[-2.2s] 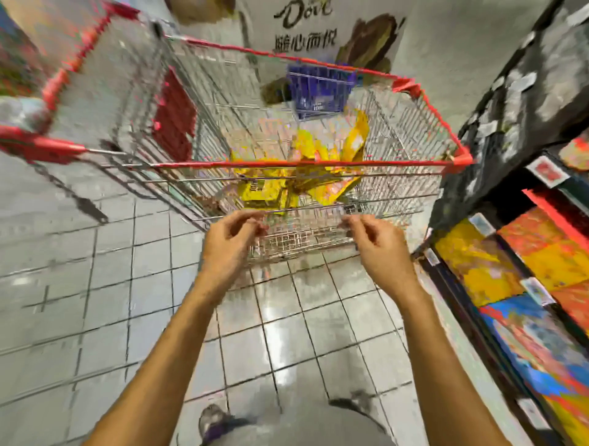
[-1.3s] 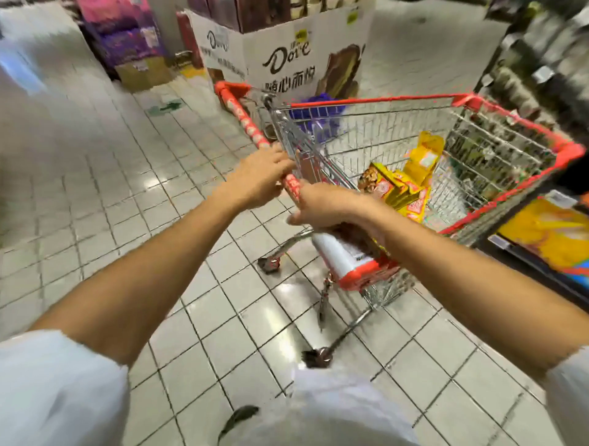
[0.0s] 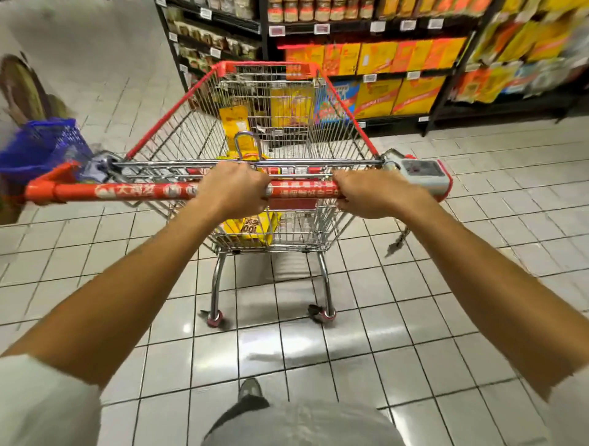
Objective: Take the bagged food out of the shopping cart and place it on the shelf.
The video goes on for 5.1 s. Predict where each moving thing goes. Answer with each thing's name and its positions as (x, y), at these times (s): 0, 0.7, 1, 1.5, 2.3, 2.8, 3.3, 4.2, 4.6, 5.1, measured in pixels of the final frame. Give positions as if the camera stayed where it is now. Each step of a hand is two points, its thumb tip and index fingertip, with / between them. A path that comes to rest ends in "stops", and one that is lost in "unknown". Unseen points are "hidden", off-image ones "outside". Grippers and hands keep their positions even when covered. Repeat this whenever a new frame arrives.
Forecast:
metal shopping cart with red trim: (267, 166) (346, 169) (379, 163) (425, 139) (473, 118) (479, 108) (475, 108) (461, 137) stops
left hand: (272, 197)/(259, 188) (372, 209)/(358, 199) (412, 186)/(399, 174) (433, 118)/(421, 109) (584, 94)/(568, 91) outside outside outside outside outside
right hand: (336, 198)/(340, 189) (438, 226)/(448, 211) (478, 200)/(486, 192) (538, 144)/(547, 140) outside outside outside outside outside outside

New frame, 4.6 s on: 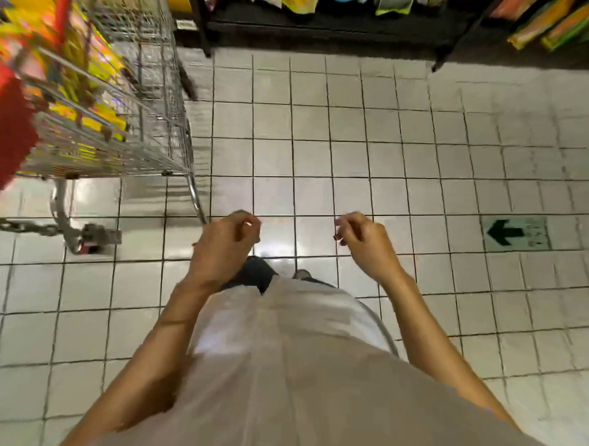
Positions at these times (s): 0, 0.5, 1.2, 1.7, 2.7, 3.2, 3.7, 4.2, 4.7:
yellow mixed-nut bag with red label: hidden (14, 58) (14, 58) (14, 58) (0, 14) (107, 118) (120, 129) (88, 111) outside
yellow mixed-nut bag with red label: hidden hidden (36, 46) (36, 46) (40, 7) (118, 69) (141, 80) (114, 56) outside
left hand: (253, 224)/(261, 228) outside outside outside/(7, 70) outside (118, 110)/(113, 109) (105, 130)/(94, 150) (68, 110)/(75, 117) outside
right hand: (341, 221)/(333, 226) outside outside (15, 21)/(32, 29) (27, 5)/outside (106, 47)/(101, 45) (127, 103)/(124, 107) (94, 57)/(87, 63) outside

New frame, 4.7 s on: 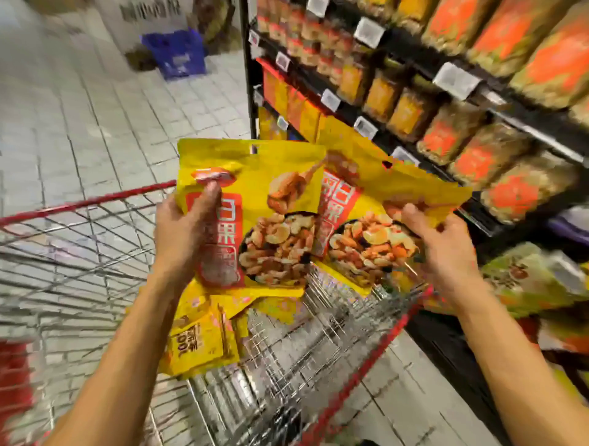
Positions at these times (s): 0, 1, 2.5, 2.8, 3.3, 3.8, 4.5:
yellow mixed-nut bag with red label: (250, 219) outside outside hidden hidden hidden hidden
yellow mixed-nut bag with red label: (379, 213) hidden outside outside outside outside outside

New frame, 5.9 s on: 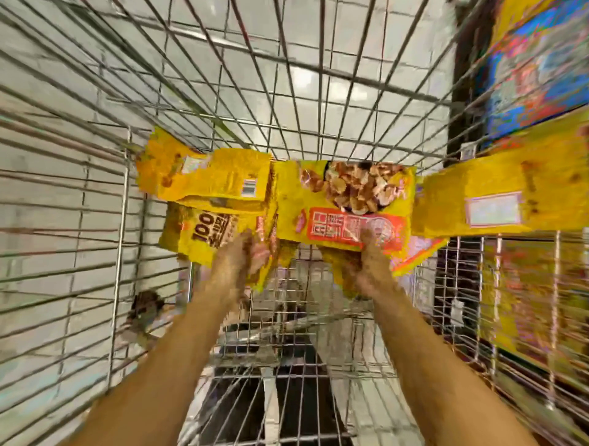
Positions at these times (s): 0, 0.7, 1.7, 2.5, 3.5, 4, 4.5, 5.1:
yellow mixed-nut bag with red label: (345, 204) (258, 272) (212, 340) (206, 435) hidden hidden hidden hidden
yellow and white macadamia bag: (207, 177) (207, 177) (223, 180) hidden hidden hidden hidden hidden
left hand: (256, 233)/(267, 241) (239, 243)/(241, 237) (204, 315)/(197, 323) unknown
right hand: (357, 231)/(348, 231) (334, 267)/(340, 252) (170, 207)/(178, 176) unknown

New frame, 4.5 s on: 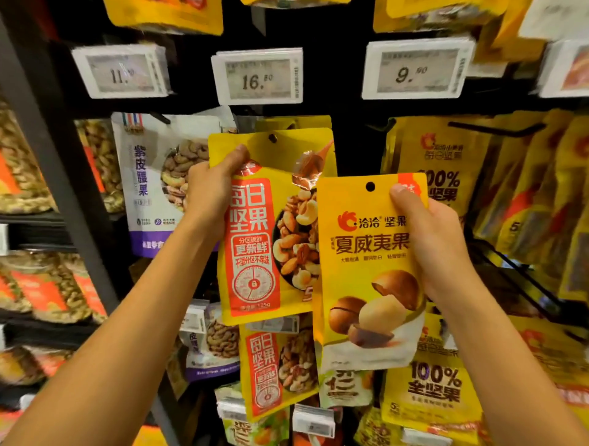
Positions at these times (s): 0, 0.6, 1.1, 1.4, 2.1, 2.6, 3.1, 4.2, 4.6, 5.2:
yellow and white macadamia bag: (371, 271) (402, 273) (530, 260) (577, 275) (396, 220) (382, 205) (377, 186) stops
left hand: (244, 145)/(244, 166) (366, 189)/(372, 207) (521, 176)/(538, 194) (534, 180)/(564, 190) (364, 134)/(377, 150) (356, 142)/(363, 168) (293, 307)/(314, 318) unknown
right hand: (396, 185)/(376, 205) (428, 197)/(409, 210) (570, 184)/(540, 195) outside/(583, 204) (432, 124)/(419, 151) (409, 135)/(398, 172) (421, 310)/(398, 321) unknown

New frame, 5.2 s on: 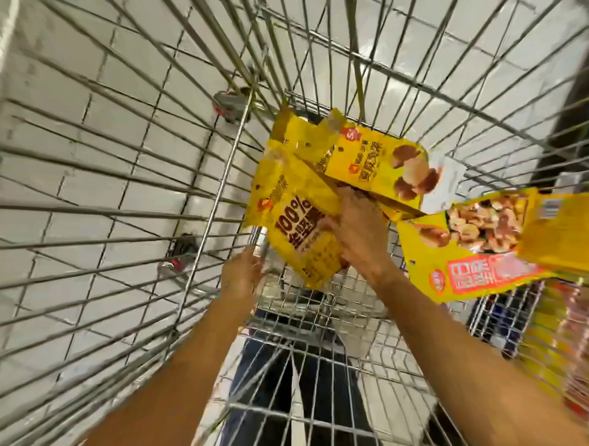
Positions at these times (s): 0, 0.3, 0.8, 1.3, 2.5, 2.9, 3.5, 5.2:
yellow 100% nuts bag: (299, 219) (335, 240) (362, 318) (313, 262) hidden hidden hidden hidden
yellow 100% nuts bag: hidden (305, 149) (305, 149) (329, 198) hidden hidden hidden hidden
left hand: (251, 248)/(259, 253) (270, 235)/(261, 238) (332, 248)/(334, 247) (290, 259)/(284, 268) unknown
right hand: (318, 221)/(334, 190) (377, 260)/(392, 228) (403, 346)/(389, 314) (311, 155)/(323, 135) unknown

